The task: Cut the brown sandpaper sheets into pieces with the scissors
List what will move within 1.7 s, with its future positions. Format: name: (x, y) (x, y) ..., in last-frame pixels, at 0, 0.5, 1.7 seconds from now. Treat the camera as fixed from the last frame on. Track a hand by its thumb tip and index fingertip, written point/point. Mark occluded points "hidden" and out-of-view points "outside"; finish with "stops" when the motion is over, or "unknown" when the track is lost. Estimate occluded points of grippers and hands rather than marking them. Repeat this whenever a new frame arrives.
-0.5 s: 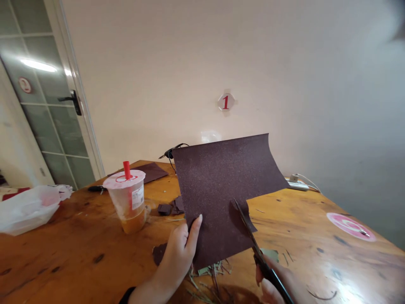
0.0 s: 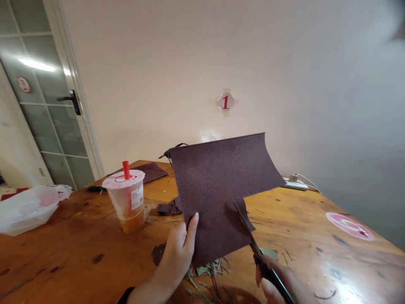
left hand: (196, 217)/(188, 238) (197, 213)/(191, 231) (169, 203)/(169, 224)

